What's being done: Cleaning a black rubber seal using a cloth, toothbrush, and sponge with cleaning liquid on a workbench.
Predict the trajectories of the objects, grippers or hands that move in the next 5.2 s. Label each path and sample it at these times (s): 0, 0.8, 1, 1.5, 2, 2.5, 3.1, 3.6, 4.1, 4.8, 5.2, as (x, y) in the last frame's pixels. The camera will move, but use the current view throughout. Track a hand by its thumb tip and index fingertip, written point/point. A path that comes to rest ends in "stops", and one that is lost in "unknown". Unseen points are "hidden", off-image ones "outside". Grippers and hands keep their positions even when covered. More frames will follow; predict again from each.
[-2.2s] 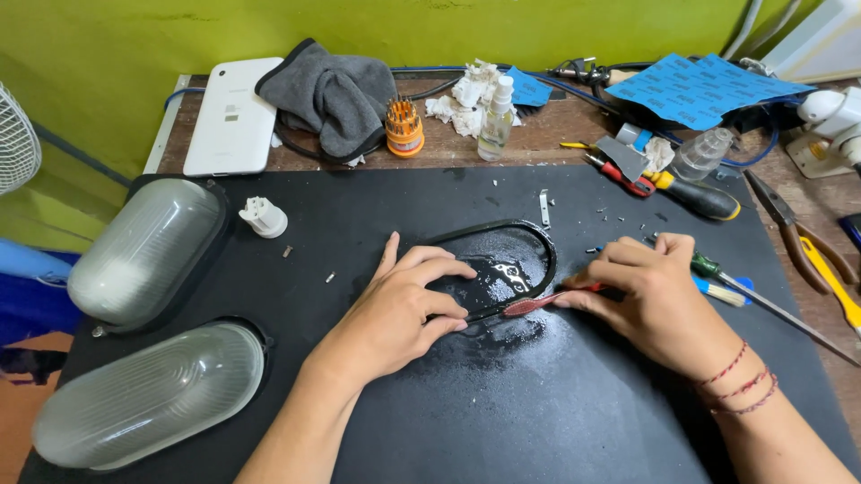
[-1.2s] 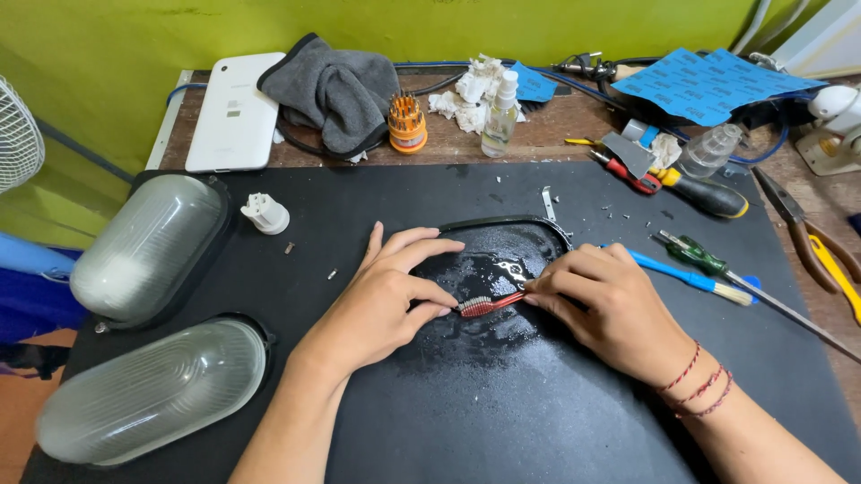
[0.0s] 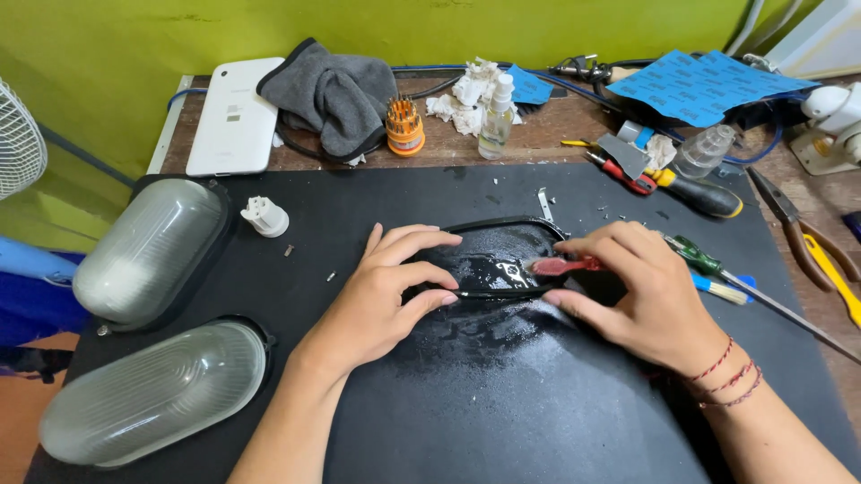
black oval rubber seal: (482, 259) (487, 301) (501, 316) (498, 316) (494, 316) (493, 316) (496, 316) (517, 323) (494, 321) (484, 315) (483, 316)
red toothbrush: (592, 265) (631, 306) (603, 294) (568, 275) (509, 275) (529, 268) (551, 270) (582, 277) (576, 251) (560, 262) (549, 260)
left hand: (453, 297)/(453, 300) (436, 254)/(453, 273) (439, 265)/(446, 283) (437, 276)/(448, 274) (437, 270)/(448, 277) (436, 270)/(444, 279) (437, 271)/(445, 277) (437, 264)/(447, 270) (458, 282)/(458, 283) (461, 277)/(471, 275) (463, 279)/(470, 277)
right hand: (550, 298)/(559, 254) (574, 270)/(580, 257) (558, 282)/(558, 286) (562, 288)/(565, 273) (526, 286)/(507, 271) (544, 285)/(526, 267) (564, 283)/(547, 266) (599, 286)/(579, 273) (597, 265)/(581, 247) (572, 271)/(558, 260) (557, 270)/(542, 257)

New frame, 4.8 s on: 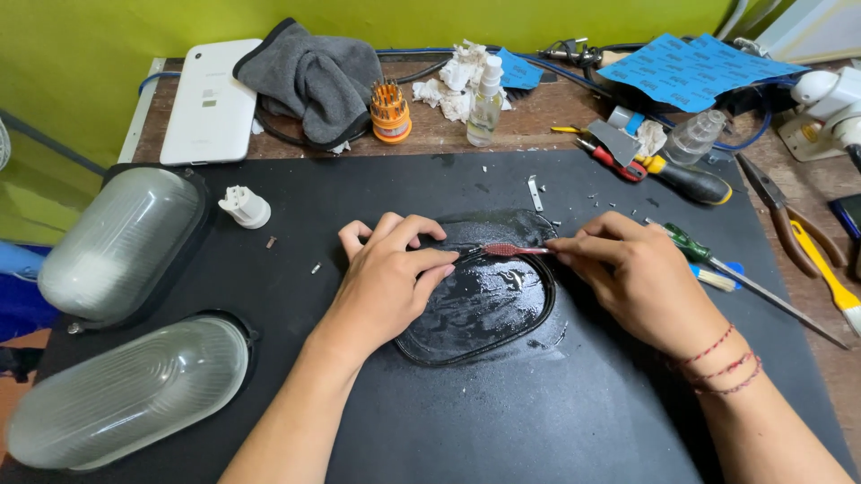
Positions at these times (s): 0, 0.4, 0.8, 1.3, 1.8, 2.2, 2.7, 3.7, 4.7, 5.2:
red toothbrush: (550, 251) (538, 249) (563, 249) (570, 252) (589, 226) (579, 273) (579, 236) (533, 241) (530, 236) (518, 241)
left hand: (449, 268)/(459, 266) (451, 270)/(459, 268) (449, 269)/(459, 267) (450, 270)/(460, 267) (458, 275)/(423, 287) (461, 267)/(451, 270) (445, 266)/(427, 276) (445, 249)/(462, 237) (447, 252)/(463, 237) (448, 247)/(452, 223)
right hand: (562, 260)/(548, 249) (547, 259)/(532, 247) (578, 262)/(560, 248) (582, 266)/(568, 250) (607, 237)/(591, 223) (584, 281)/(577, 270) (588, 246)/(582, 231) (551, 251)/(535, 244) (547, 240)/(532, 239) (532, 245)/(523, 240)

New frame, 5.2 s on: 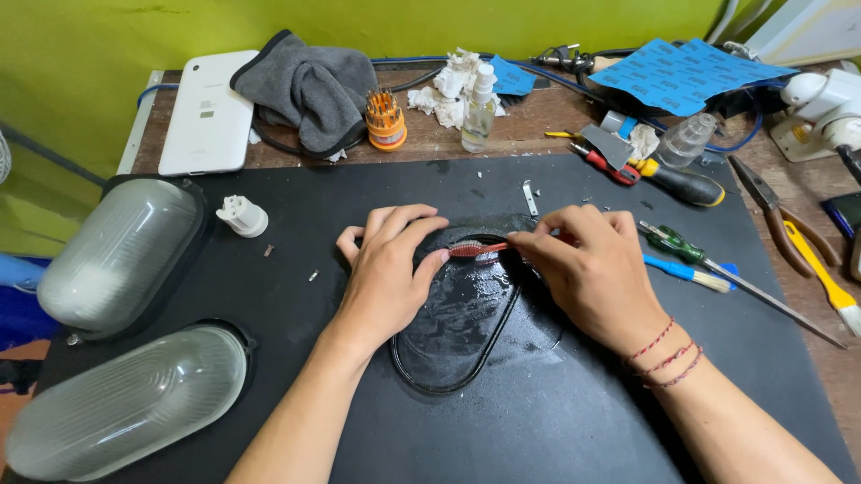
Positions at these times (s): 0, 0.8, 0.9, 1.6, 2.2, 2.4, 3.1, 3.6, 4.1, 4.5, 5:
black oval rubber seal: (456, 312) (456, 310) (455, 311) (460, 331) (489, 336) (475, 341) (501, 327) stops
red toothbrush: (511, 245) (549, 234) (540, 233) (532, 244) (543, 253) (523, 250) (573, 267) (569, 266) (552, 257) (536, 252) (539, 256)
left hand: (443, 252)/(446, 228) (443, 255)/(446, 236) (443, 255)/(446, 237) (446, 272)/(444, 270) (446, 265)/(446, 263) (446, 265)/(446, 264) (447, 264)/(438, 274) (444, 266)/(436, 273) (442, 266)/(440, 268) (445, 266)/(435, 276) (445, 267)/(435, 276)
right hand: (526, 248)/(516, 243) (558, 241)/(546, 235) (548, 242)/(536, 235) (542, 250)/(529, 243) (557, 260)/(546, 257) (533, 256)/(523, 253) (577, 273)/(572, 265) (575, 273)/(567, 265) (559, 262)/(548, 263) (542, 256)/(534, 251) (546, 267)/(530, 255)

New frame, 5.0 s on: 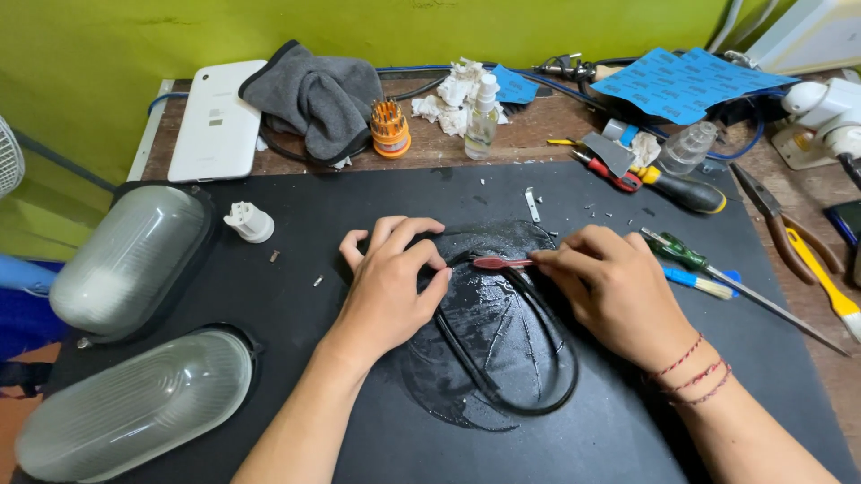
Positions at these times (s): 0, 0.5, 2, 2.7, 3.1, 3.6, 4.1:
black oval rubber seal: (503, 333) (489, 349) (496, 354) (505, 329) (505, 329) (505, 321) (502, 307)
red toothbrush: (538, 262) (535, 269) (566, 258) (550, 264) (543, 281) (544, 271) (519, 270)
left hand: (446, 273)/(435, 282) (458, 275)/(461, 272) (480, 292)/(463, 278) (459, 282)/(441, 289) (460, 280)/(453, 287) (459, 279)/(449, 289) (442, 273)/(435, 289)
right hand: (546, 273)/(530, 261) (541, 277)/(531, 265) (576, 267)/(563, 255) (559, 275)/(545, 258) (551, 290)/(549, 285) (550, 276)/(549, 271) (527, 275)/(521, 270)

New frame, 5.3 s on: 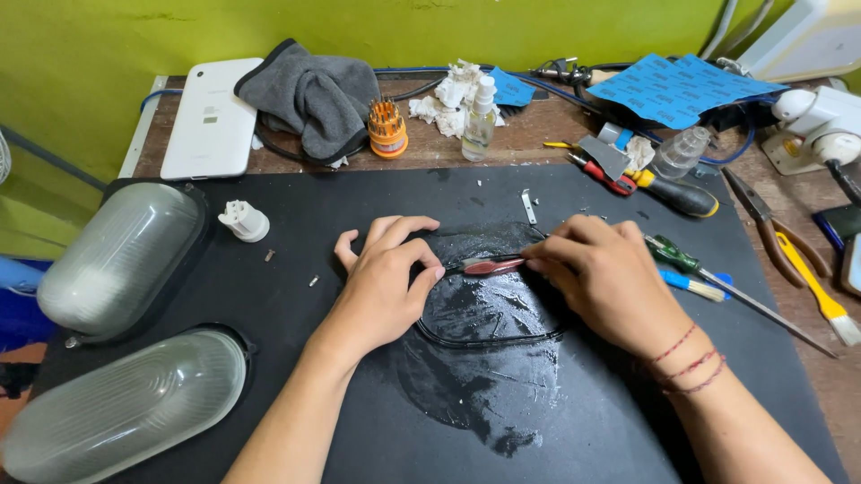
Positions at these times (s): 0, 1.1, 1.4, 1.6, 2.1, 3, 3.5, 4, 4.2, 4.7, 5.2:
black oval rubber seal: (495, 301) (498, 300) (463, 302) (465, 303) (467, 300) (476, 323) (462, 341) (475, 348) (475, 347) (489, 337) (483, 332)
red toothbrush: (527, 261) (556, 253) (568, 245) (559, 246) (563, 251) (597, 234) (523, 274) (534, 263) (520, 265) (548, 254) (599, 269)
left hand: (435, 273)/(435, 277) (440, 276)/(436, 280) (402, 287)/(388, 286) (441, 270)/(432, 250) (445, 264)/(445, 264) (463, 283)/(453, 266) (450, 288)/(439, 274) (450, 281)/(447, 275) (447, 280)/(447, 276) (450, 284)/(450, 280) (445, 283)/(437, 287)
right hand: (534, 266)/(529, 263) (561, 260)/(557, 256) (579, 254)/(572, 243) (564, 255)/(561, 242) (573, 256)/(569, 252) (609, 242)/(594, 229) (525, 298)/(519, 269) (544, 265)/(533, 256) (530, 268)/(521, 266) (555, 257)/(548, 256) (607, 277)/(601, 267)

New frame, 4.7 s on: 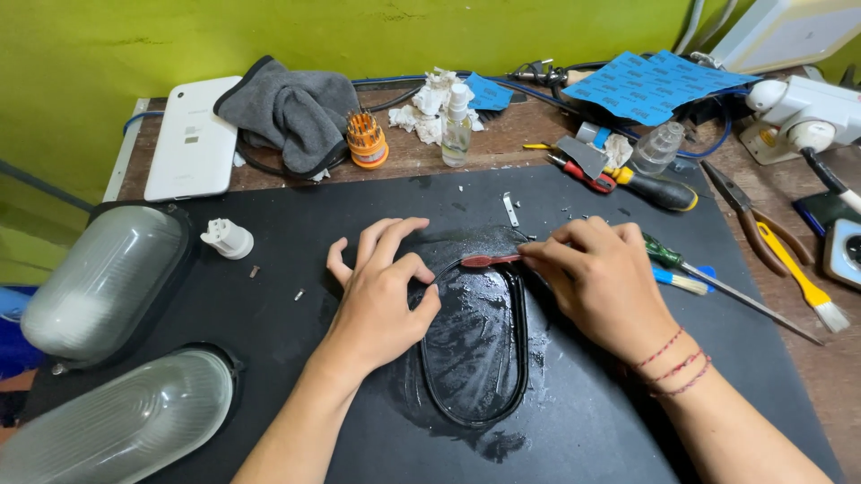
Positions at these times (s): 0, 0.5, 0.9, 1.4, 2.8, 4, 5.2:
black oval rubber seal: (472, 343) (465, 338) (467, 334) (459, 352) (469, 282) (484, 302) (484, 300)
red toothbrush: (526, 257) (579, 269) (532, 270) (533, 270) (535, 244) (542, 249) (558, 250)
left hand: (431, 291)/(431, 287) (426, 291)/(418, 295) (432, 287)/(419, 262) (442, 282)/(438, 272) (406, 257)/(386, 263) (423, 284)/(421, 290) (419, 283)/(422, 282)
right hand: (533, 260)/(526, 258) (586, 277)/(581, 267) (534, 279)/(528, 268) (540, 279)/(527, 265) (543, 255)/(534, 238) (548, 255)/(544, 247) (567, 255)/(571, 253)

